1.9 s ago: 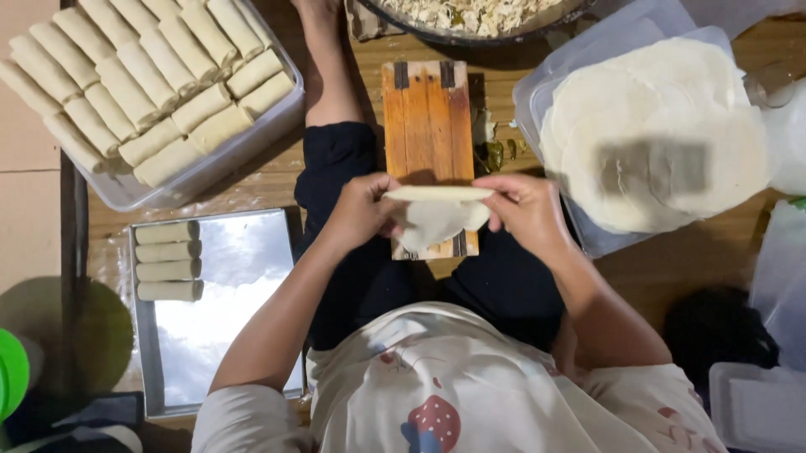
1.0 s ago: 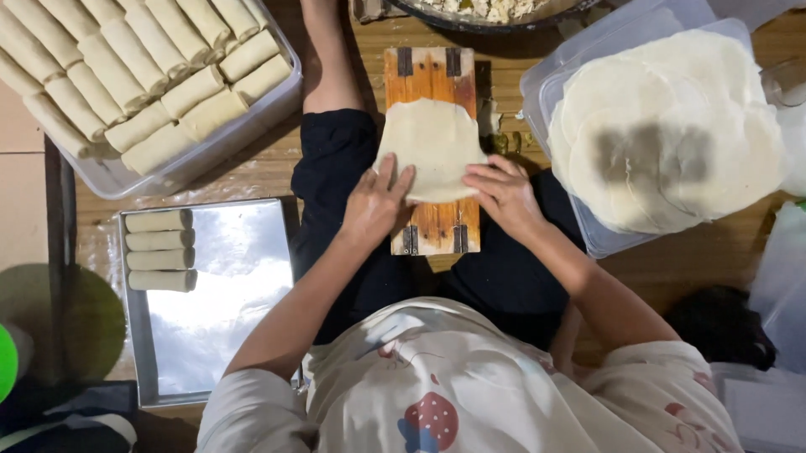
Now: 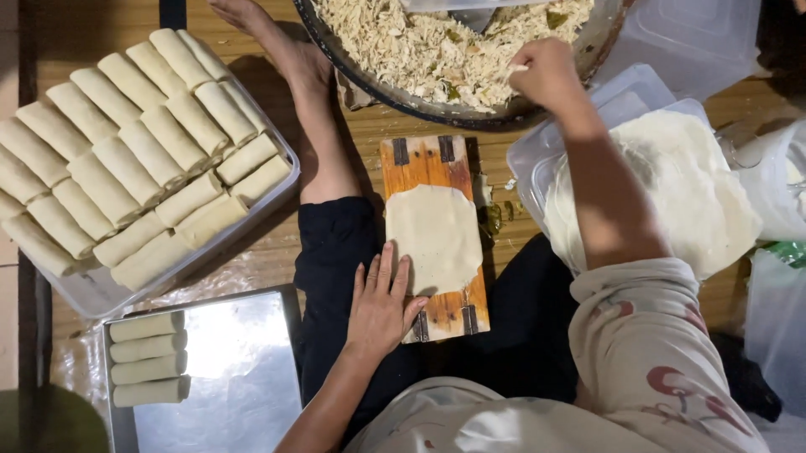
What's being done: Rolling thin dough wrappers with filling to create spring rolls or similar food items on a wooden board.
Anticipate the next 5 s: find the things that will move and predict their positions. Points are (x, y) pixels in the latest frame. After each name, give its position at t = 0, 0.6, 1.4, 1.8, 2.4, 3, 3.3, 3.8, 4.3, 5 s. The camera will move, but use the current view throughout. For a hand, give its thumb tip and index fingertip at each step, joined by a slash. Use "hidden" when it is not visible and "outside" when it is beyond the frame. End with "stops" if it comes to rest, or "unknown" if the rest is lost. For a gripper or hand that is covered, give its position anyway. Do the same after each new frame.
portion of shredded filling: (518, 69) (463, 180) (439, 270) (438, 265) (434, 269) (434, 268) (442, 271) (443, 271) (435, 270) (444, 268)
left hand: (427, 300)/(403, 257) (416, 293)/(395, 256) (428, 271)/(428, 262) (429, 272)/(424, 263) (410, 275)/(413, 263) (431, 289)/(425, 257) (442, 281)/(441, 261) (443, 285)/(444, 254) (425, 301)/(430, 309) (441, 290)/(425, 259)
right hand: (516, 83)/(510, 75) (478, 183)/(462, 168) (440, 268)/(436, 262) (437, 268)/(432, 255) (459, 258)/(446, 256) (450, 276)/(446, 267) (458, 271)/(451, 272) (480, 236)/(482, 237) (465, 245)/(458, 235) (444, 280)/(440, 257)

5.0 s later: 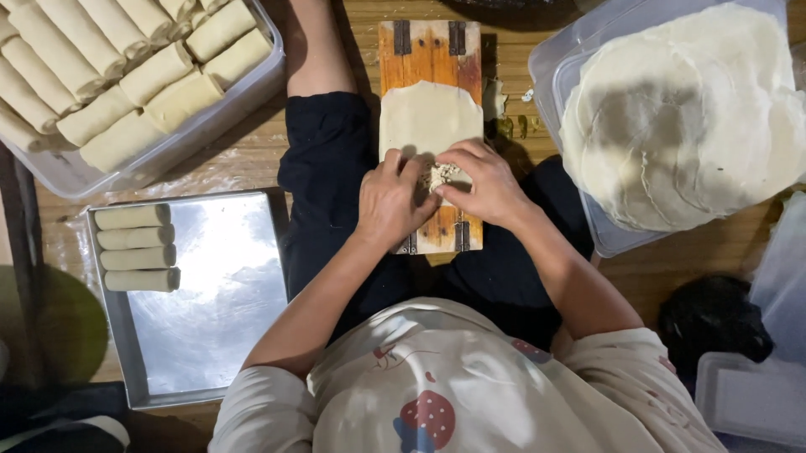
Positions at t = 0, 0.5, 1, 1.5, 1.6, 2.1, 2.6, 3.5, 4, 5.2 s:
thin dough wrapper for a spring roll: (431, 135) (431, 135) (434, 137) (435, 134) (435, 132) (436, 129) (430, 128) (416, 126) (407, 128) (396, 123)
left hand: (437, 200)/(423, 164) (425, 196)/(417, 156) (426, 198)/(427, 198) (425, 191)/(421, 180) (425, 185)/(424, 180) (422, 156)/(418, 156) (456, 201)/(451, 160) (452, 193)/(448, 161) (429, 185)/(431, 153) (379, 160)/(372, 164)
right hand: (442, 188)/(439, 162) (455, 185)/(447, 165) (444, 204)/(447, 190) (453, 186)/(450, 183) (455, 181)/(452, 178) (458, 162)/(458, 140) (460, 164)/(452, 144) (454, 223)/(469, 195) (443, 228)/(469, 190) (393, 161)/(393, 157)

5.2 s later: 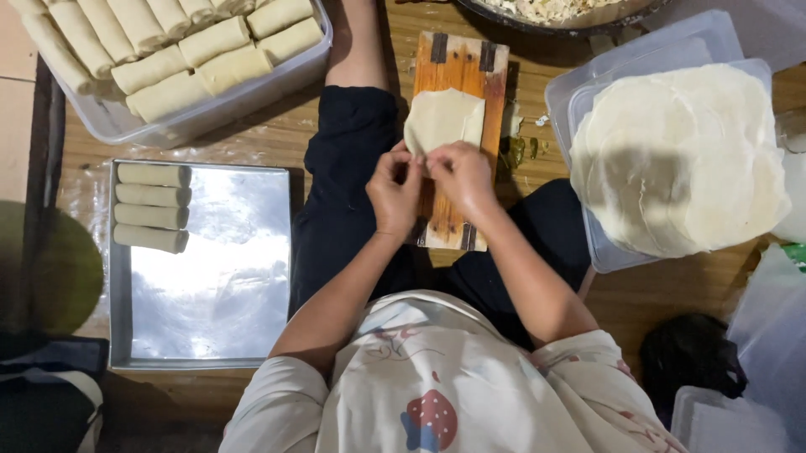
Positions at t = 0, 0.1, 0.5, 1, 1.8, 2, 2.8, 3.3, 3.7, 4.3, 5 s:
thin dough wrapper for a spring roll: (443, 127) (445, 118) (445, 132) (443, 128) (476, 135) (478, 132) (479, 120) (477, 116) (480, 104) (483, 86) (466, 125)
left hand: (420, 159)/(413, 162) (432, 163)/(429, 163) (450, 171)/(448, 164) (457, 174)/(449, 161) (470, 185)/(461, 161) (465, 187)/(467, 166) (471, 161)/(472, 136) (464, 116)/(470, 92) (463, 113)/(469, 90) (470, 98)/(466, 76) (459, 131)/(471, 96)
right hand: (430, 163)/(431, 160) (435, 143)/(437, 132) (446, 126)/(455, 101) (446, 129)/(452, 119) (499, 144)/(502, 135) (477, 191)/(488, 165) (484, 156)/(489, 142) (494, 122)/(496, 115) (499, 119)/(499, 101) (492, 105)/(496, 86) (467, 142)/(470, 113)

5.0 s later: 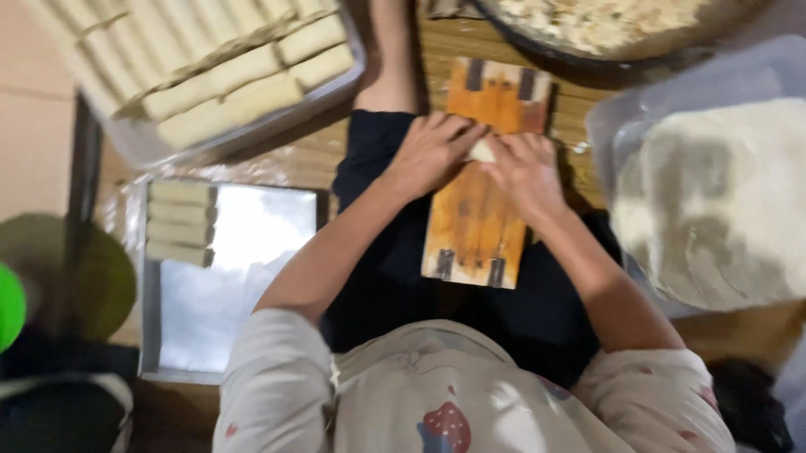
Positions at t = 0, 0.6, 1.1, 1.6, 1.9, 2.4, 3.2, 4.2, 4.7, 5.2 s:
thin dough wrapper for a spring roll: (480, 150) (308, 227) (180, 271) (171, 262) (194, 235) hidden hidden hidden hidden hidden
thin dough wrapper: hidden hidden hidden hidden hidden (797, 210) (794, 204) (798, 220) outside outside
left hand: (472, 155)/(484, 121) (274, 246)/(271, 240) (149, 281)/(157, 288) (189, 270)/(152, 271) (226, 240)/(221, 252) (313, 229)/(278, 209) (436, 219)/(442, 186) (435, 219)/(443, 188) (437, 218)/(443, 187) (647, 254)/(653, 257)
right hand: (480, 166)/(484, 137) (339, 251)/(328, 226) (381, 250)/(372, 230) (404, 260)/(397, 239) (480, 266)/(475, 253) (805, 243)/outside outside outside outside outside

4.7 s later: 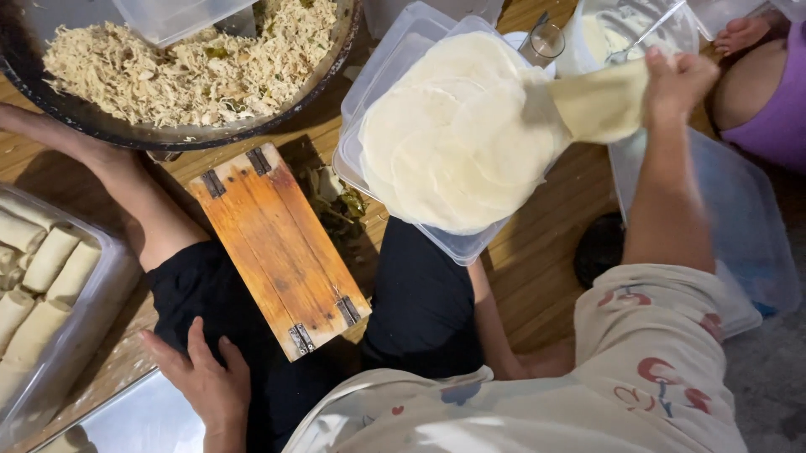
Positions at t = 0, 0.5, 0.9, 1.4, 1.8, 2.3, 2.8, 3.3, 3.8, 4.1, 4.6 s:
thin dough wrapper: (602, 101) (621, 31) (265, 260) (222, 370) (245, 352) (248, 303) (232, 202) (251, 243) stops
left hand: (224, 342)/(198, 321) (363, 257)/(380, 250) (252, 251)/(319, 256) (227, 365)/(234, 354) (203, 385)/(205, 356) (184, 316)/(186, 299) (204, 243)/(203, 220) (261, 292)/(244, 268) (253, 303)/(218, 270) (244, 299)/(206, 267) (241, 303)/(207, 273)
right hand: (658, 54)/(664, 71) outside (274, 256)/(291, 239) (263, 362)/(246, 323) (270, 332)/(268, 316) (277, 267)/(266, 258) (278, 204)/(260, 199) (305, 261)/(281, 251) (211, 89)/(200, 88) (200, 86)/(185, 89) (188, 64)/(186, 59)

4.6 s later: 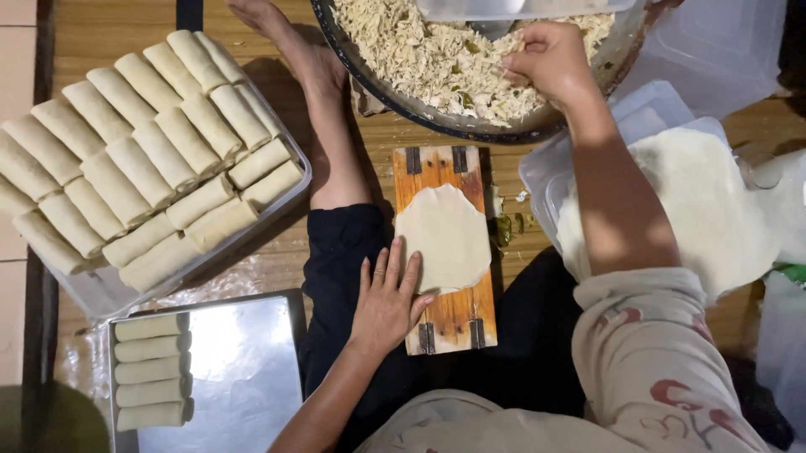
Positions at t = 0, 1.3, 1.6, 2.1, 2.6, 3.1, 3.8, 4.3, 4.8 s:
portion of shredded filling: (513, 68) (452, 262) (451, 264) (457, 266) (452, 273) (451, 269) (442, 273) (457, 275) (449, 279)
left hand: (433, 297)/(414, 253) (446, 270)/(442, 266) (440, 271)/(437, 266) (452, 277)/(449, 269) (444, 278)/(446, 273) (442, 276)/(438, 274) (431, 285)/(426, 278) (448, 273)/(442, 272) (429, 290)/(426, 264)
right hand: (507, 65)/(511, 61) (451, 271)/(453, 258) (468, 261)/(462, 253) (469, 273)/(466, 262) (465, 273)/(457, 261) (469, 268)/(466, 269) (454, 267)/(451, 260) (464, 263)/(461, 261) (504, 204)/(516, 180)

